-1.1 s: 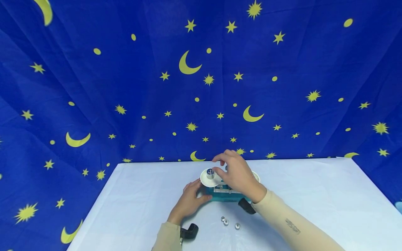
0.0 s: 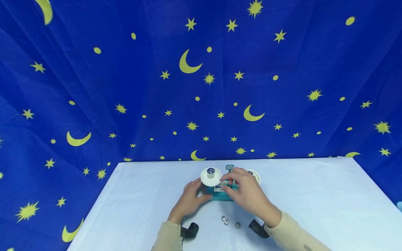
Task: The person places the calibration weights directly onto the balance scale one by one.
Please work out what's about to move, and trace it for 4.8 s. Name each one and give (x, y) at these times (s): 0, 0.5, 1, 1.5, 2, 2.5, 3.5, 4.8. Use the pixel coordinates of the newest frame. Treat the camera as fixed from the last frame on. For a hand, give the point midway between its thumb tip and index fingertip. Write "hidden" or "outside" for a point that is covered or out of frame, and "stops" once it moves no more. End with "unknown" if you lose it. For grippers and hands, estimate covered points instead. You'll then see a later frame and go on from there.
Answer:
right hand: (219, 185) (222, 196) (228, 209) (235, 220) (237, 226) (235, 227) (236, 226) (236, 221)

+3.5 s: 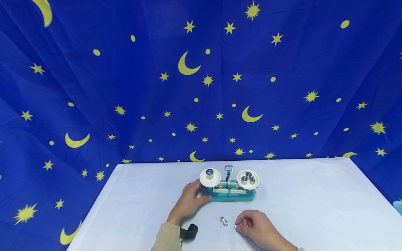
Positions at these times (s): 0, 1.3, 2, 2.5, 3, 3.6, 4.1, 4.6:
small steel calibration weight: (236, 227) (236, 222) (232, 215) (228, 209) (223, 204) (218, 198) (216, 194) (212, 189)
right hand: (235, 227) (235, 222) (230, 215) (227, 210) (221, 205) (216, 199) (214, 195) (211, 191)

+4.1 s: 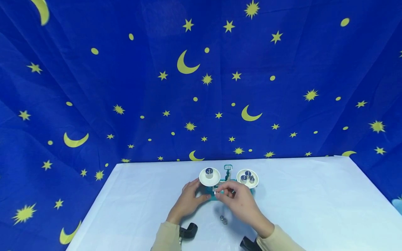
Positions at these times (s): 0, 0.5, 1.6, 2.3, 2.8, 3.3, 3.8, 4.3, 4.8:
small steel calibration weight: (215, 193) (212, 188) (207, 182) (203, 180) stops
right hand: (214, 195) (211, 190) (205, 182) (202, 180) (201, 178) (201, 176) (201, 177) (206, 184) (212, 191)

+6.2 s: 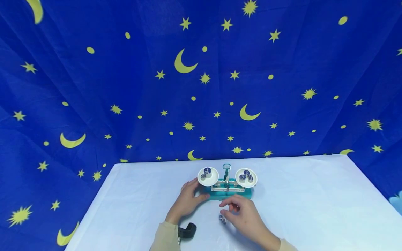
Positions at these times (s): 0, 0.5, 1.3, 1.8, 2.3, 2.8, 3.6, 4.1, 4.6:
right hand: (219, 210) (221, 213) (220, 220) stops

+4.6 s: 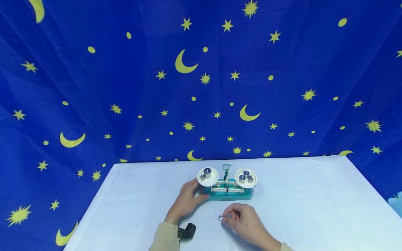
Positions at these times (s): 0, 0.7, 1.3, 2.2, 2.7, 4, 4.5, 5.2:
small steel calibration weight: (224, 218) (222, 212) (218, 207) (213, 197) (210, 192) (205, 184) stops
right hand: (221, 219) (221, 213) (216, 208) (212, 198) (208, 194) (203, 183) stops

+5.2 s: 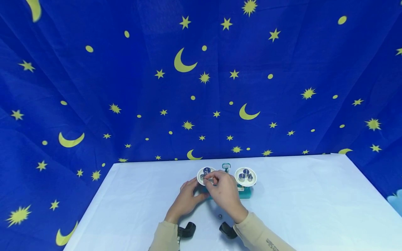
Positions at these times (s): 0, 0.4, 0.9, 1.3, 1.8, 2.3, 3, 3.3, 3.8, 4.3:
right hand: (203, 180) (203, 181) (205, 184) (210, 188) (214, 194) (216, 200) (217, 205) (217, 207) (217, 211) (217, 213)

